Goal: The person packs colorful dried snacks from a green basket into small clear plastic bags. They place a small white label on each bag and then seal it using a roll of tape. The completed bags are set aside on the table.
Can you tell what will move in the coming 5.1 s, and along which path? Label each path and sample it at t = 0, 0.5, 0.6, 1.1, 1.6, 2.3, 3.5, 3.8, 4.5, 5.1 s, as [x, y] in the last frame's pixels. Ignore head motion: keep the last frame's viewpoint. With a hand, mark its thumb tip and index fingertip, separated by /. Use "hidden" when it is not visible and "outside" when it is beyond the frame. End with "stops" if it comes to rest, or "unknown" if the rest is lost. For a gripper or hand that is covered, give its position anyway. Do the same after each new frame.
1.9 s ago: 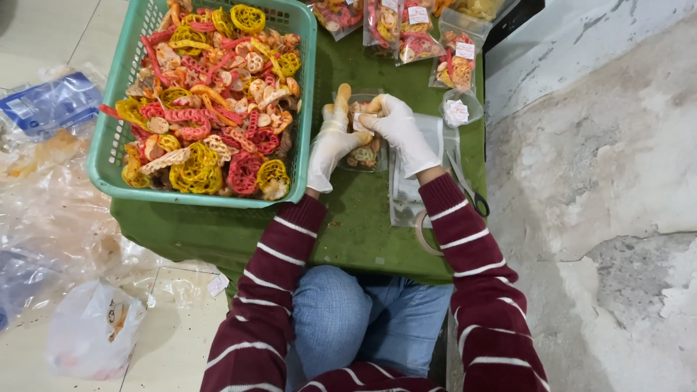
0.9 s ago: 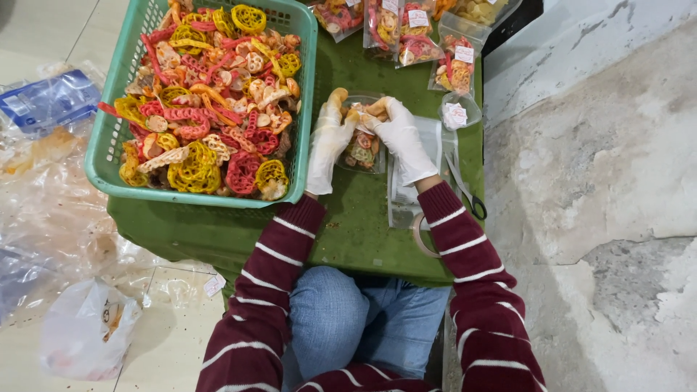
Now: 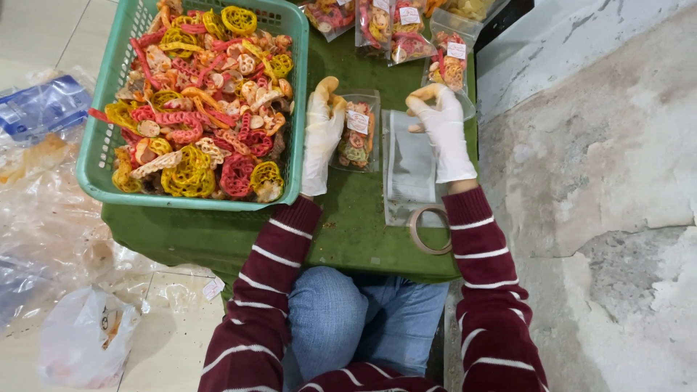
roll of tape: [431, 230] [431, 230] [431, 228] [453, 157] [415, 134] [414, 143] [410, 137] [411, 138] [411, 150] [403, 152]
left hand: [343, 102]/[337, 84] [334, 99]/[326, 73] [335, 99]/[326, 74] [355, 101]/[361, 75] [407, 123]/[400, 95] [406, 137]/[402, 127] [395, 124]/[396, 117] [390, 124]/[392, 117] [396, 142]/[400, 128] [397, 135]/[388, 121]
right hand: [408, 98]/[416, 94] [448, 201]/[454, 189] [438, 216]/[443, 205] [473, 156]/[489, 151] [424, 136]/[435, 132] [425, 143]/[427, 132] [460, 131]/[480, 131] [471, 135]/[471, 132] [442, 152]/[432, 132] [418, 155]/[413, 161]

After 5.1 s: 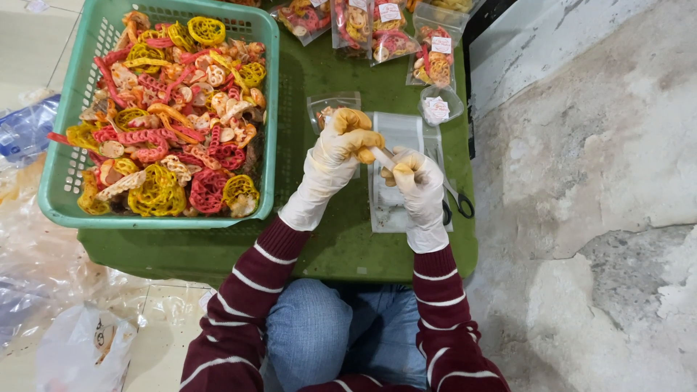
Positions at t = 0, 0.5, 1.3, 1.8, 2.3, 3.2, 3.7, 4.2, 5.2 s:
roll of tape: [383, 159] [389, 145] [383, 159] [376, 150] [373, 146] [366, 135] stops
left hand: [376, 141]/[366, 127] [375, 154]/[367, 108] [367, 145]/[375, 136] [348, 129]/[361, 125] [343, 125]/[355, 123] [331, 118]/[344, 114] stops
right hand: [396, 162]/[393, 168] [420, 161]/[405, 149] [418, 158]/[404, 145] [411, 144]/[436, 113] [406, 153]/[429, 123] [407, 156]/[400, 142] [483, 168]/[484, 150] [474, 168]/[471, 164] [500, 167]/[478, 147]

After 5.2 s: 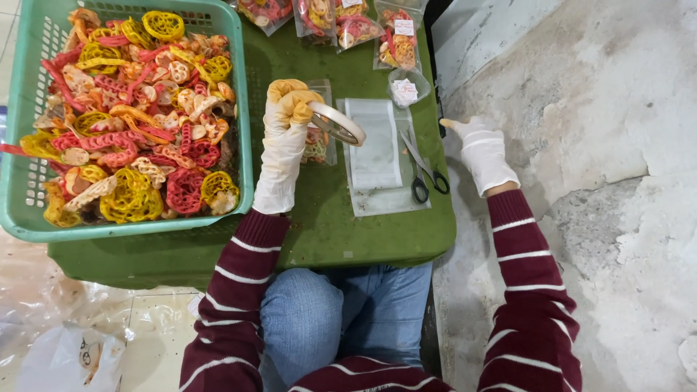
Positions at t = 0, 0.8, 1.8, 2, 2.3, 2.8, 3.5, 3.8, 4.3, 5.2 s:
roll of tape: [335, 123] [336, 122] [336, 123] [336, 121] [335, 120] [348, 112] [323, 92] [325, 92] [328, 95] [281, 85]
left hand: [305, 104]/[316, 102] [306, 105]/[317, 102] [332, 121]/[328, 114] [333, 118]/[327, 114] [338, 113]/[321, 107] [323, 111]/[329, 112] [336, 115]/[323, 112] [340, 116]/[327, 114] [349, 122]/[334, 117] [316, 97]/[300, 107]
right hand: [471, 143]/[448, 125] [447, 129]/[456, 127] [338, 126]/[334, 117] [336, 123]/[336, 115] [330, 119]/[338, 117] [377, 89]/[362, 94] [355, 102]/[368, 75] [350, 104]/[360, 88] [358, 94]/[365, 101] [373, 96]/[392, 75]

